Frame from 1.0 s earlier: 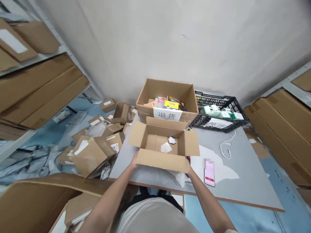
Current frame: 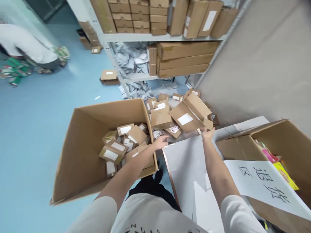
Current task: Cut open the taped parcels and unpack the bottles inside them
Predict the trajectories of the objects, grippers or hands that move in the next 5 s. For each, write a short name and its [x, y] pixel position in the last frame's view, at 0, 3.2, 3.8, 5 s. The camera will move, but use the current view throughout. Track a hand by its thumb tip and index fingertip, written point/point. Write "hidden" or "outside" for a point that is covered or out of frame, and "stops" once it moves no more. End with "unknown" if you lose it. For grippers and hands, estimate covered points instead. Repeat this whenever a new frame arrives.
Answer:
open empty cardboard box: [191, 113] [202, 120] stops
small taped parcel with white labels: hidden [105, 146] [119, 153] [223, 209]
left hand: [167, 144]/[170, 137] [84, 143]/[97, 141] [95, 134]/[113, 139] [220, 175]/[219, 190]
right hand: [206, 127]/[214, 125] [123, 137]/[117, 141] [147, 150]/[135, 149] outside/[238, 226]

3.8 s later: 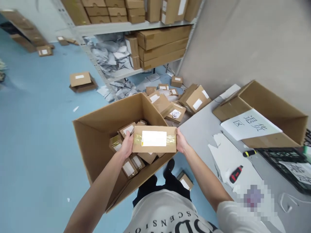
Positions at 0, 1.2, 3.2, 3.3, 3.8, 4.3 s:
small taped parcel with white labels: [155, 139] [235, 150] [230, 152] [229, 152] [231, 151] [227, 151]
left hand: [128, 130]/[142, 131] [227, 130]/[228, 140] [226, 141]/[222, 140] [225, 142]/[221, 140] [228, 143]/[223, 139] [214, 145]/[213, 138]
right hand: [177, 128]/[166, 131] [260, 163]/[246, 155] [246, 160]/[236, 159] [245, 159]/[235, 159] [242, 161]/[236, 161] [235, 171]/[240, 167]

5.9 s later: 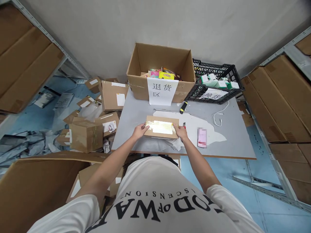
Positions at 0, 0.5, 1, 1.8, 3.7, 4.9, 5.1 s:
red and black utility knife: [184, 127] [184, 127] [184, 127] [184, 127] [183, 130] [181, 121] [167, 121]
left hand: [149, 127]/[148, 123] [148, 138]/[146, 129] [148, 131]/[148, 128] [150, 129]/[150, 127] [149, 128]/[147, 123] [157, 139]/[157, 129] [158, 139]/[157, 129]
right hand: [174, 125]/[173, 128] [173, 143]/[178, 129] [174, 133]/[174, 130] unknown

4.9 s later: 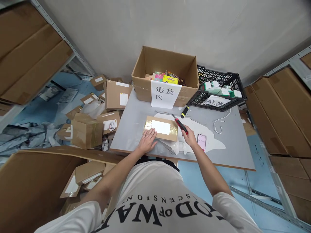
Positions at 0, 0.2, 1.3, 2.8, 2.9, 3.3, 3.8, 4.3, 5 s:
red and black utility knife: [182, 126] [166, 125] [157, 125] [162, 126] [167, 127] [185, 130] [188, 134] [194, 137] [186, 140]
left hand: [157, 142]/[157, 132] [157, 142]/[157, 132] [155, 145]/[157, 132] [156, 147]/[157, 132] [156, 147]/[157, 132] [156, 147]/[157, 132] [156, 148]/[157, 132] [156, 147]/[157, 132] [158, 139]/[157, 128]
right hand: [183, 130]/[181, 125] [171, 128]/[168, 124] [161, 128]/[158, 123] [167, 129]/[164, 126] [171, 129]/[168, 126] [189, 133]/[185, 131] [193, 137]/[189, 133] [200, 142]/[196, 137] [188, 144]/[187, 140]

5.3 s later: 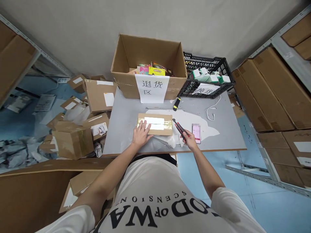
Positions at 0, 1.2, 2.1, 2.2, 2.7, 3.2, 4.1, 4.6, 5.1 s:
red and black utility knife: [180, 129] [183, 142] [175, 129] [175, 129] [178, 130] stops
left hand: [153, 135]/[151, 125] [153, 135]/[151, 124] [127, 128]/[139, 128] [127, 127]/[139, 128] [129, 128]/[139, 128] [129, 122]/[139, 122] [137, 140]/[146, 136] [138, 140]/[150, 139] [137, 119]/[147, 120]
right hand: [183, 133]/[181, 130] [189, 146]/[186, 144] [176, 130]/[174, 131] [177, 130]/[175, 130] [178, 136]/[182, 131] [176, 131]/[175, 127] [170, 103]/[164, 109] [168, 104]/[161, 105] [173, 125]/[164, 124]

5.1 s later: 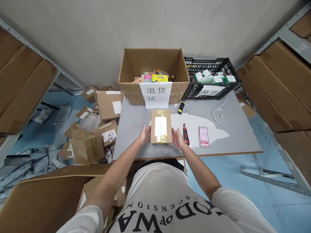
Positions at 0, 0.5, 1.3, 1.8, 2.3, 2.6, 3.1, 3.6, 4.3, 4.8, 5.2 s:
red and black utility knife: [186, 135] [186, 135] [186, 135] [186, 135] [185, 133] [182, 129] [178, 132] [180, 130] [184, 140] [187, 133] [182, 131]
left hand: [143, 125]/[153, 125] [144, 134]/[151, 129] [156, 139]/[158, 137] [139, 137]/[139, 136] [158, 135]/[155, 125] [160, 135]/[153, 123] [161, 136]/[153, 124] [161, 137]/[153, 125] [160, 137]/[153, 124] [161, 137]/[154, 124] [159, 143]/[156, 131]
right hand: [179, 128]/[169, 128] [173, 119]/[165, 123] [158, 110]/[160, 120] [180, 116]/[180, 116] [184, 137]/[187, 133] [184, 131]/[185, 125] [185, 134]/[184, 127] [187, 135]/[185, 128] [189, 145]/[187, 138] [192, 138]/[192, 131] [183, 137]/[186, 131]

